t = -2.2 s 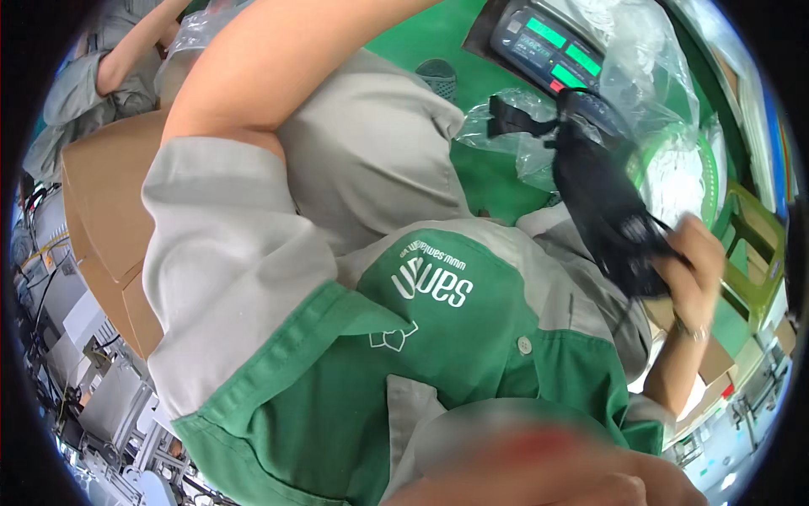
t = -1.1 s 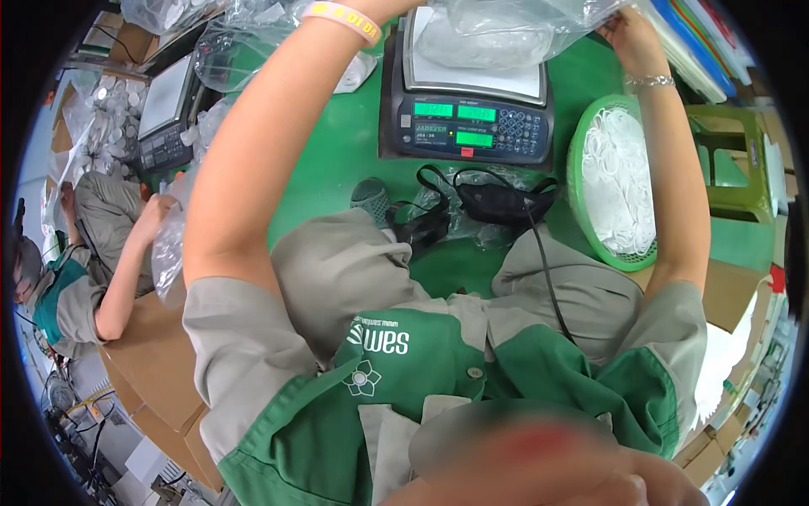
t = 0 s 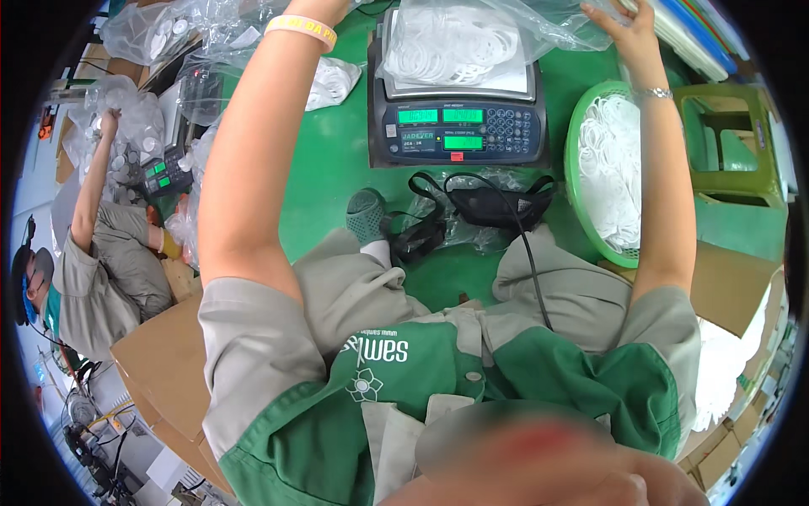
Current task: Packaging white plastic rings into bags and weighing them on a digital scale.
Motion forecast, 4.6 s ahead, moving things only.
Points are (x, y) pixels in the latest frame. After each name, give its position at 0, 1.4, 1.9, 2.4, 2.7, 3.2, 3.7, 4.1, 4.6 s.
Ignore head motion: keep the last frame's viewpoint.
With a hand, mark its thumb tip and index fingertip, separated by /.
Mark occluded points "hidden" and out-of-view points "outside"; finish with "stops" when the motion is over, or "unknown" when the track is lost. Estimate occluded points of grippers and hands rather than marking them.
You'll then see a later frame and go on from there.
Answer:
clear plastic bag of white rings: (461, 40) (470, 49) (470, 49) (470, 49) (470, 50) (470, 50) (452, 40) (299, 121) (285, 126)
small stack of white rings: hidden (344, 58) (334, 83) (327, 87) (485, 94) (638, 142) hidden hidden hidden
left hand: outside (348, 49)/(345, 24) (336, 76)/(336, 45) (337, 69)/(341, 46) (499, 88)/(522, 1) (434, 4)/outside outside (225, 88)/(227, 83) (142, 75)/(137, 67)

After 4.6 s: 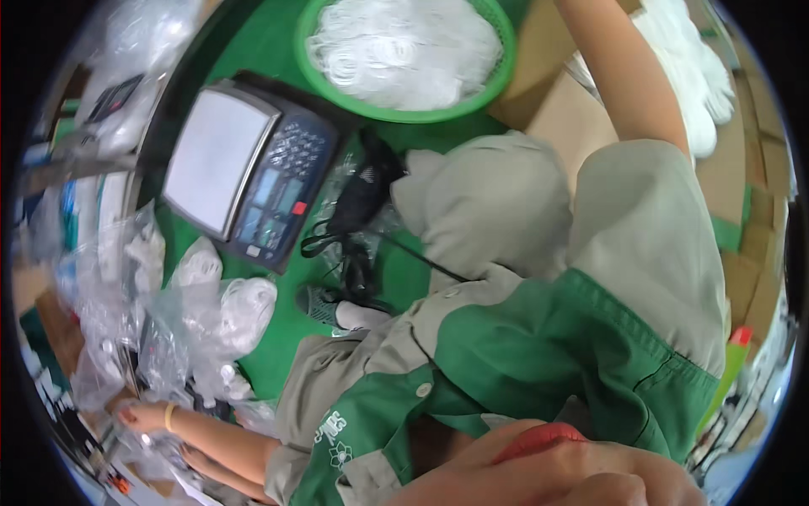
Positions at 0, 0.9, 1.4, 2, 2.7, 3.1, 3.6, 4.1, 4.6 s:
green basket of white rings: (404, 48) (404, 48) (411, 47) (432, 54) (375, 40) (375, 40) (393, 44) (407, 38) (407, 38)
pack of empty plastic bags: outside outside outside outside outside (258, 31) (272, 34) (276, 34) (278, 17)
left hand: (126, 404)/(118, 404) (297, 284)/(291, 244) (303, 224)/(305, 200) (291, 207)/(291, 193) (289, 231)/(288, 220) (278, 231)/(277, 220) (273, 235)/(274, 222) (274, 232)/(274, 219) (273, 251)/(274, 235)
right hand: outside (392, 66)/(398, 62) outside outside outside outside/(270, 4) outside (288, 46)/(291, 37) outside

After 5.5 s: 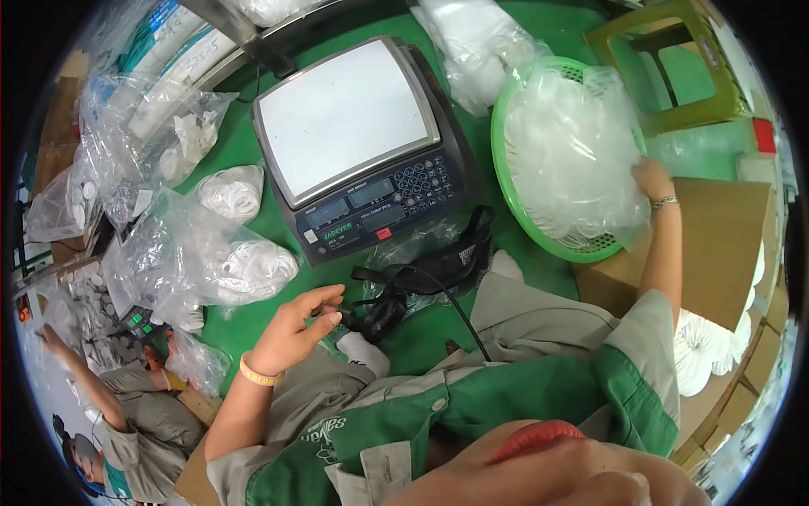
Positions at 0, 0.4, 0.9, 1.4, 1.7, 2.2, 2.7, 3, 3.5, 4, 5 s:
empty clear plastic bag: (597, 158) (641, 186) (559, 261) (565, 283) stops
clear plastic bag: (562, 133) (565, 157) (565, 157) (565, 157) (565, 157) (562, 154) (555, 147) (563, 233) (337, 315) (376, 350) (457, 332)
left hand: (336, 320)/(340, 289) (343, 329)/(348, 297) (353, 373)/(357, 340) (360, 438)/(362, 405) (389, 430)/(396, 398) (386, 400)/(390, 364) (348, 406)/(355, 357) (413, 353)/(395, 271) (230, 267)/(252, 244) (244, 271)/(261, 258) (367, 379)/(367, 383)
right hand: (638, 163)/(641, 163) (676, 183)/(679, 176) (552, 299)/(554, 290) (534, 266)/(534, 255) (559, 174)/(577, 168) (568, 159)/(573, 168) (569, 185)/(575, 177) (541, 178)/(538, 179) (450, 324)/(422, 272) (483, 302)/(477, 294) (527, 234)/(533, 238)

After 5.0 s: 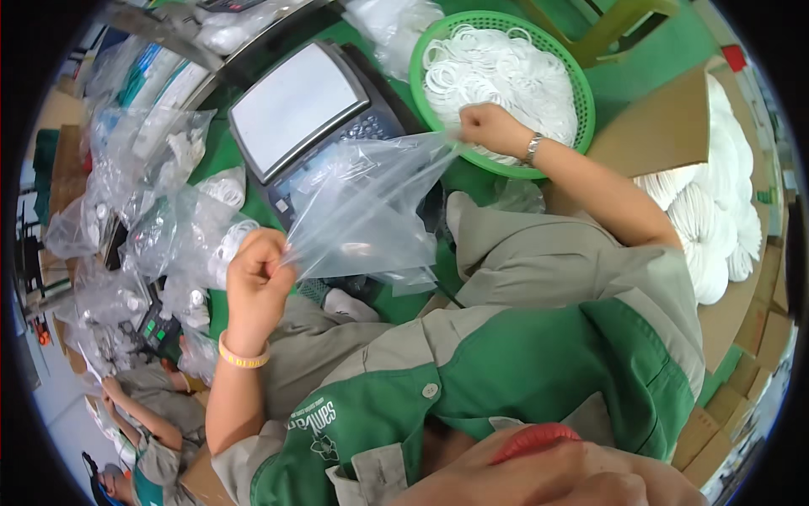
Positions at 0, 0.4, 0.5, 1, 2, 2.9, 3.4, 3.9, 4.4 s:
clear plastic bag: (364, 209) (374, 202) (379, 200) (362, 209) (364, 224) (342, 206) (337, 188) (321, 170) (341, 145)
handful of white rings: hidden hidden hidden hidden (535, 128) (504, 126) (535, 104) (554, 100) (570, 85)
left hand: (296, 268)/(293, 268) (296, 255)/(308, 238) (300, 251)/(314, 245) (308, 256)/(306, 246) (282, 257)/(296, 229) (252, 249)/(272, 235) (250, 242)/(270, 201) (241, 225)/(265, 166) (284, 169)/(310, 106)
right hand: (445, 144)/(458, 150) (504, 140)/(509, 145) (531, 135)/(535, 142) (545, 128)/(554, 124) (527, 134)/(546, 119) (499, 142)/(518, 110) (534, 118)/(550, 94) (558, 100)/(564, 94) (577, 88)/(575, 84)

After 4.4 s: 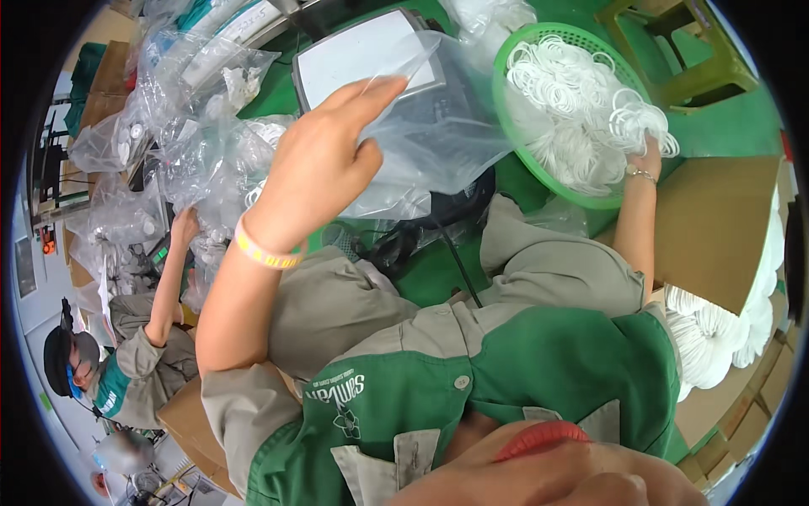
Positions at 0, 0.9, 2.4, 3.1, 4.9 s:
clear plastic bag: (430, 133) (494, 199) (426, 174) (361, 137) (315, 45)
handful of white rings: (638, 124) (476, 207) (422, 166) hidden (304, 54)
handful of white rings: hidden hidden (591, 139) (466, 133) (338, 27)
left hand: (360, 140)/(404, 81) (440, 235)/(473, 106) (335, 185)/(375, 160) (429, 158)/(426, 59) (187, 8)/outside
right hand: (645, 130)/(643, 125) (452, 163)/(438, 148) (609, 133)/(630, 123) (450, 118)/(429, 94) outside

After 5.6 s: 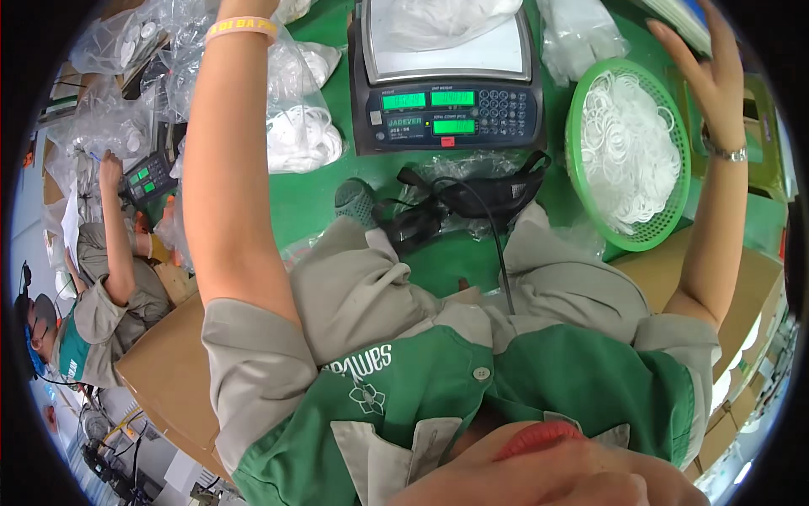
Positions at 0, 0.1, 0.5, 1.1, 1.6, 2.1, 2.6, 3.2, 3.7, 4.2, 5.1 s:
clear plastic bag: (445, 20) (455, 23) (450, 27) (455, 4) (454, 3) (463, 4) (459, 6) outside outside (464, 14) (428, 47)
a few white rings: hidden hidden hidden hidden hidden outside outside outside outside (677, 24) hidden

